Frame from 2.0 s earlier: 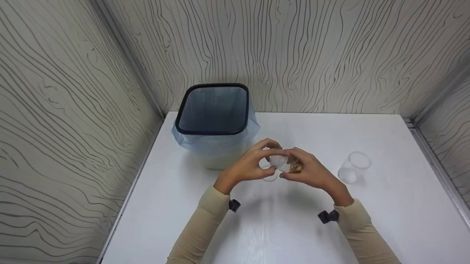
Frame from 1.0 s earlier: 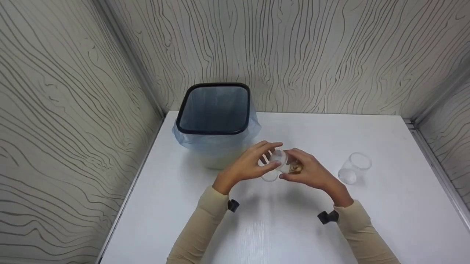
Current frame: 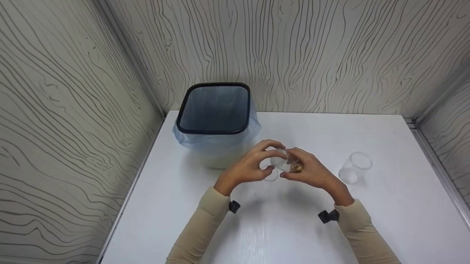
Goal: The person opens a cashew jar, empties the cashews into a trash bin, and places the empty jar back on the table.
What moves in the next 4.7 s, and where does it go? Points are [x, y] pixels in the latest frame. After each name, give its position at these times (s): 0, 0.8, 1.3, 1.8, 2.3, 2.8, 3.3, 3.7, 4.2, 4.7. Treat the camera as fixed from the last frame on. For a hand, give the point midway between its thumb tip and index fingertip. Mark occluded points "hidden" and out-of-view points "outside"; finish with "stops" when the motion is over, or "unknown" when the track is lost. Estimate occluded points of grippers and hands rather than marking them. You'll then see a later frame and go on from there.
clear plastic jar: [290, 164] [290, 164] [291, 164] [291, 164] [291, 163] [291, 161] [292, 158] [293, 156] [295, 153] [295, 151]
clear round jar lid: [279, 159] [279, 159] [278, 159] [277, 157] [275, 156] [271, 155] [267, 155] [268, 156] [267, 157] [265, 160]
cashews: [296, 167] [297, 168] [297, 169] [298, 168] [298, 167] [298, 165] [299, 163] [301, 162] [302, 159] [302, 156]
left hand: [285, 169] [288, 167] [288, 164] [286, 162] [283, 161] [280, 160] [277, 161] [274, 163] [271, 166] [267, 171]
right hand: [285, 172] [286, 173] [286, 173] [286, 172] [286, 171] [287, 169] [288, 167] [290, 165] [291, 163] [292, 160]

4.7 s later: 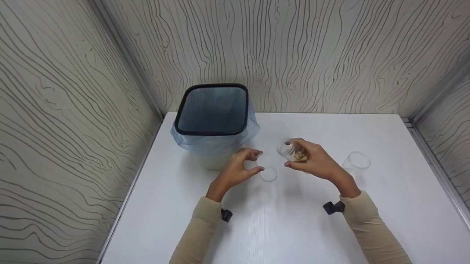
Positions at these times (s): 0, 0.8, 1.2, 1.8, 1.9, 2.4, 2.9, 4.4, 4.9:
clear plastic jar: [293, 151] [295, 145] [295, 142] [294, 139] [294, 138] [295, 132] [295, 125] [289, 112] [287, 110]
clear round jar lid: [264, 161] [261, 164] [259, 165] [257, 169] [256, 169] [253, 173] [250, 177] [249, 184] [249, 184]
cashews: [300, 156] [302, 150] [303, 148] [303, 145] [303, 144] [304, 137] [304, 130] [298, 116] [297, 114]
left hand: [266, 171] [264, 171] [263, 173] [261, 175] [260, 176] [257, 180] [254, 183] [253, 189] [252, 182]
right hand: [290, 161] [292, 155] [292, 153] [292, 150] [292, 148] [292, 143] [293, 135] [287, 121] [286, 119]

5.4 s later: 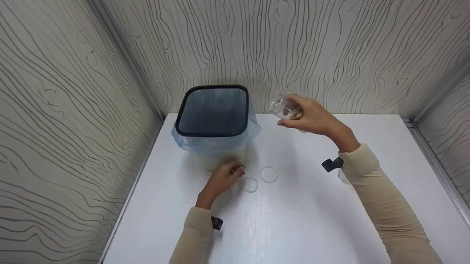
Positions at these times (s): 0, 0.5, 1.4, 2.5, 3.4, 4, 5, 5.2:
clear plastic jar: [287, 109] [284, 109] [279, 106] [269, 108] [264, 110] [262, 110] [257, 109] [256, 108]
cashews: [296, 114] [292, 112] [287, 111] [275, 114] [270, 114] [268, 113] [263, 112] [263, 112]
left hand: [250, 175] [246, 172] [238, 163] [227, 147] [214, 131] [204, 120] [197, 118] [197, 118]
right hand: [285, 119] [282, 118] [277, 116] [268, 120] [263, 120] [262, 121] [257, 120] [256, 119]

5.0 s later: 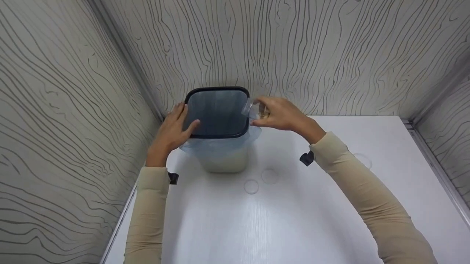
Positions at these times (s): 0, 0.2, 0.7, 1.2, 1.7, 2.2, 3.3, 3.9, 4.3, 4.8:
cashews: [264, 114] [264, 114] [263, 112] [263, 112] [260, 111] [257, 112] [256, 111] [252, 111] stops
right hand: [258, 121] [257, 121] [257, 118] [257, 117] [257, 115] [255, 117] [256, 114] [255, 113] [255, 110] [255, 109]

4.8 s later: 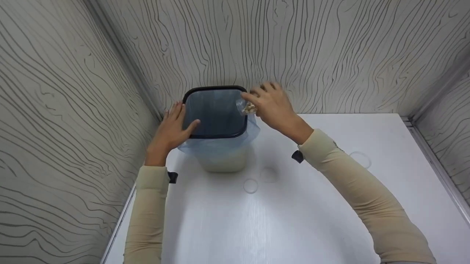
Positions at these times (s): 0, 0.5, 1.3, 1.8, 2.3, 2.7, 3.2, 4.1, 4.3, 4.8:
cashews: [249, 110] [248, 109] [247, 109] [247, 109] [245, 109] [235, 120] [238, 116] hidden hidden hidden

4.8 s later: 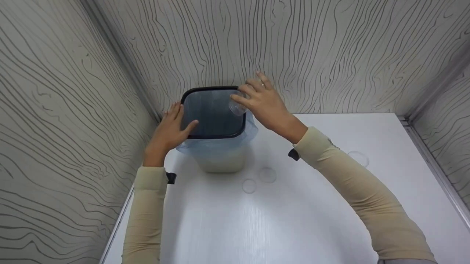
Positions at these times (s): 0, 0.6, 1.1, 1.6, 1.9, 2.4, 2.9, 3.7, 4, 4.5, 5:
right hand: [247, 104] [244, 106] [244, 107] [243, 108] [241, 107] [241, 108] [239, 110] [239, 110] [240, 110] stops

